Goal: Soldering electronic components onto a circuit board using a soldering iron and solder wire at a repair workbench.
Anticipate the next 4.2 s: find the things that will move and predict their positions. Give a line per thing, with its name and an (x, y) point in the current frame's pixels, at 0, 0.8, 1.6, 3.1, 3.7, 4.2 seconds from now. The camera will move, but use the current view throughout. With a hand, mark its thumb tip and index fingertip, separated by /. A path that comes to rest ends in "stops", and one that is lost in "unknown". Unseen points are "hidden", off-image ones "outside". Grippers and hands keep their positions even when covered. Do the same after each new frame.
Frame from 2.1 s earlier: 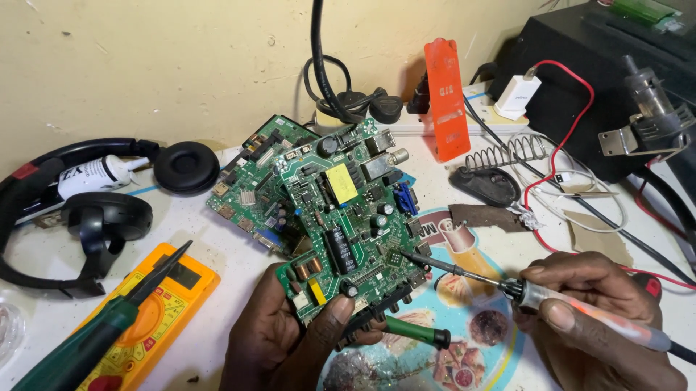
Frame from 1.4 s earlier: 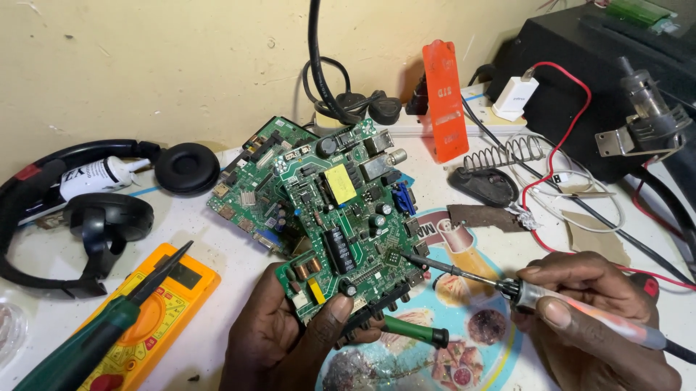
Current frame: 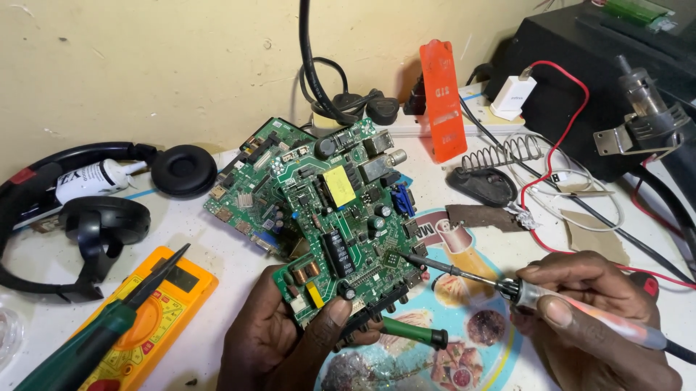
green circuit board with black connector strip: (348, 238) (349, 239) (364, 245) (505, 322) (473, 346) (418, 318)
soldering iron with translucent handle: (547, 300) (545, 300) (593, 258) (615, 254) (546, 303) (534, 299)
white solder wire spool: hidden hidden hidden (275, 311) (276, 319) (250, 317)
green-handled screwdriver: (409, 331) (409, 331) (409, 331) (428, 383) outside outside
left hand: (345, 301)/(335, 260) (345, 304)/(329, 253) (349, 311)/(338, 257) (379, 376)/(397, 327) outside/(273, 333) (258, 359)/(231, 291)
right hand: (548, 306)/(530, 276) (544, 304)/(525, 275) (630, 256)/(589, 244) (548, 278)/(575, 214) (515, 295)/(499, 264) (504, 310)/(476, 267)

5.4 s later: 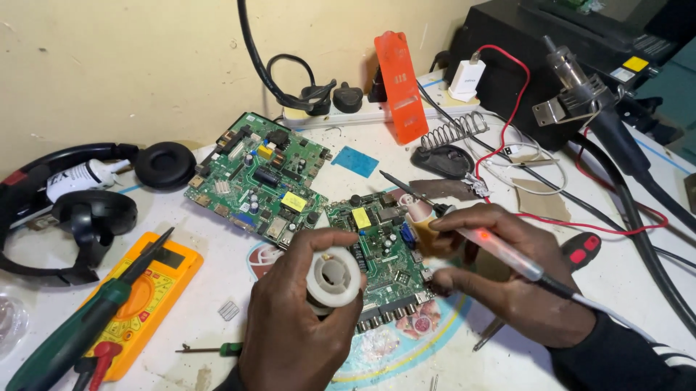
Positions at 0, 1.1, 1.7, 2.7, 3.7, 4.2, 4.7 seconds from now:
green circuit board with black connector strip: (378, 261) (364, 303) (359, 298) stops
soldering iron with translucent handle: (478, 234) (449, 251) (481, 224) (471, 238) (469, 240) stops
white solder wire spool: (333, 276) (317, 268) (306, 252) stops
left hand: (362, 280)/(351, 244) (336, 284)/(337, 239) (319, 266)/(320, 226) stops
right hand: (436, 276)/(436, 228) (417, 283)/(405, 238) (480, 213)/(459, 213) (464, 232)/(457, 225) (463, 236)/(452, 227) stops

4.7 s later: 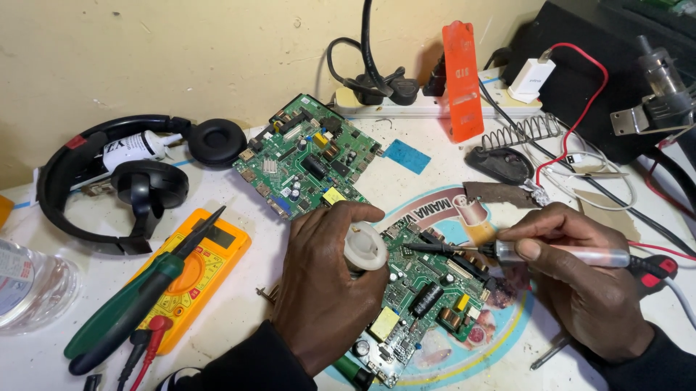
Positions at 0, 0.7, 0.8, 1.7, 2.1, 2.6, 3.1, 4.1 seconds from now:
left hand: (371, 266)/(379, 223) (374, 267)/(382, 222) (374, 266)/(381, 221) (375, 263)/(385, 221) (381, 262)/(390, 221) (385, 261)/(392, 220) (378, 264)/(389, 221) (377, 262)/(389, 220)

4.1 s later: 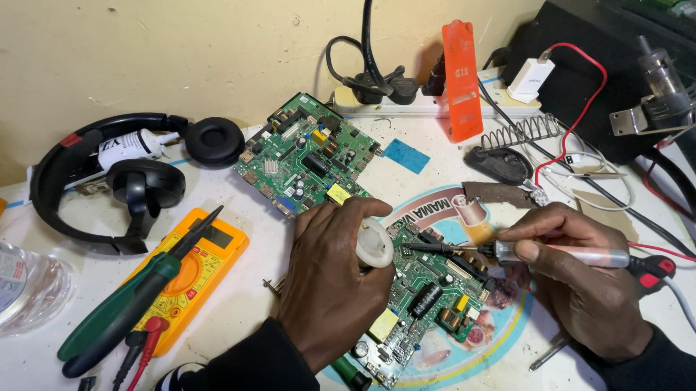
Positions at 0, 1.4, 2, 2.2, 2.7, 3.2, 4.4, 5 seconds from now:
green circuit board with black connector strip: (414, 299) (414, 299) (425, 268) (420, 262) (413, 259) stops
soldering iron with translucent handle: (530, 252) (602, 227) (597, 235) (606, 240) (586, 253) (578, 253) stops
white solder wire spool: (373, 244) (298, 242) (260, 260) stops
left hand: (377, 261)/(389, 220) (334, 264)/(332, 255) (390, 263)/(364, 251) (383, 247)/(365, 229) (380, 248)/(374, 211) stops
right hand: (526, 248)/(510, 236) (591, 220)/(571, 215) (588, 235)/(571, 215) (610, 245)/(593, 217) (586, 260)/(568, 229) (574, 264)/(563, 232) stops

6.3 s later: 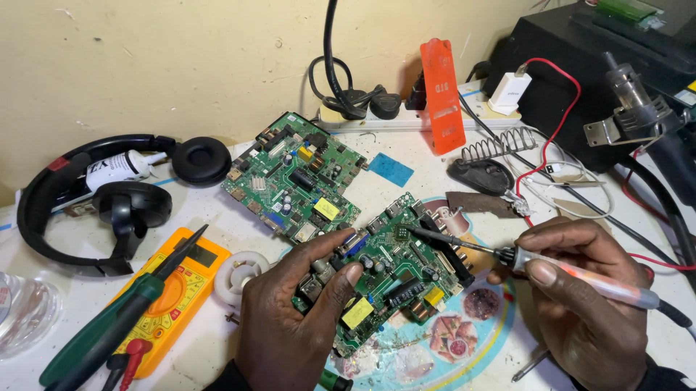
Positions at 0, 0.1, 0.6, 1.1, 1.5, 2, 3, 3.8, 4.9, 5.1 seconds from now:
soldering iron with translucent handle: (546, 266) (546, 265) (546, 267) (544, 265) (545, 266) (544, 265) (542, 265) (573, 234) (542, 268) (542, 267)
right hand: (541, 270)/(529, 247) (542, 270)/(528, 245) (540, 272)/(526, 247) (541, 269)/(527, 246) (544, 269)/(529, 244) (542, 267)/(526, 243) (536, 268)/(524, 244) (543, 226)/(547, 224) (524, 265)/(521, 247) (525, 265)/(521, 246)

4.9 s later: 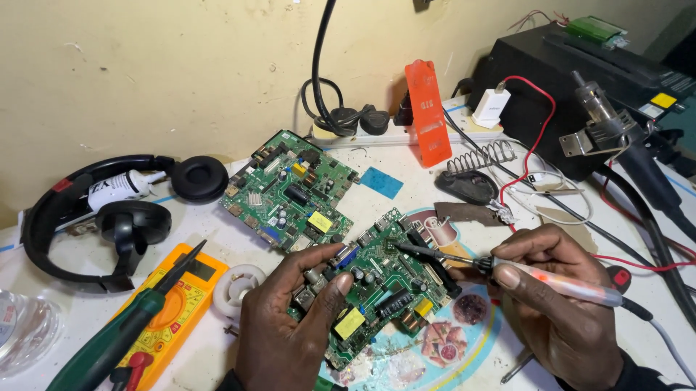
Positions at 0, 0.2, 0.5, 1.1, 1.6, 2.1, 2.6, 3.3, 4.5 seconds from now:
green circuit board with black connector strip: (373, 288) (373, 287) (373, 286) (381, 299) (373, 325) (388, 319) (385, 321) (383, 320) (446, 337)
soldering iron with translucent handle: (522, 274) (522, 273) (549, 261) (562, 239) (510, 273) (518, 261) (519, 263) (512, 261) (539, 246)
left hand: (343, 273)/(340, 244) (343, 273)/(340, 243) (343, 272)/(341, 242) (350, 273)/(353, 243) (329, 265)/(355, 238) (376, 303)/(395, 257) (361, 291)/(363, 266) (352, 307)/(350, 275) (414, 348)/(402, 260)
right hand: (505, 271)/(502, 254) (506, 271)/(502, 254) (541, 256)/(526, 243) (548, 232)/(520, 211) (462, 289)/(460, 243) (470, 281)/(477, 237) (473, 281)/(479, 238) (473, 285)/(474, 236) (472, 283)/(501, 216)

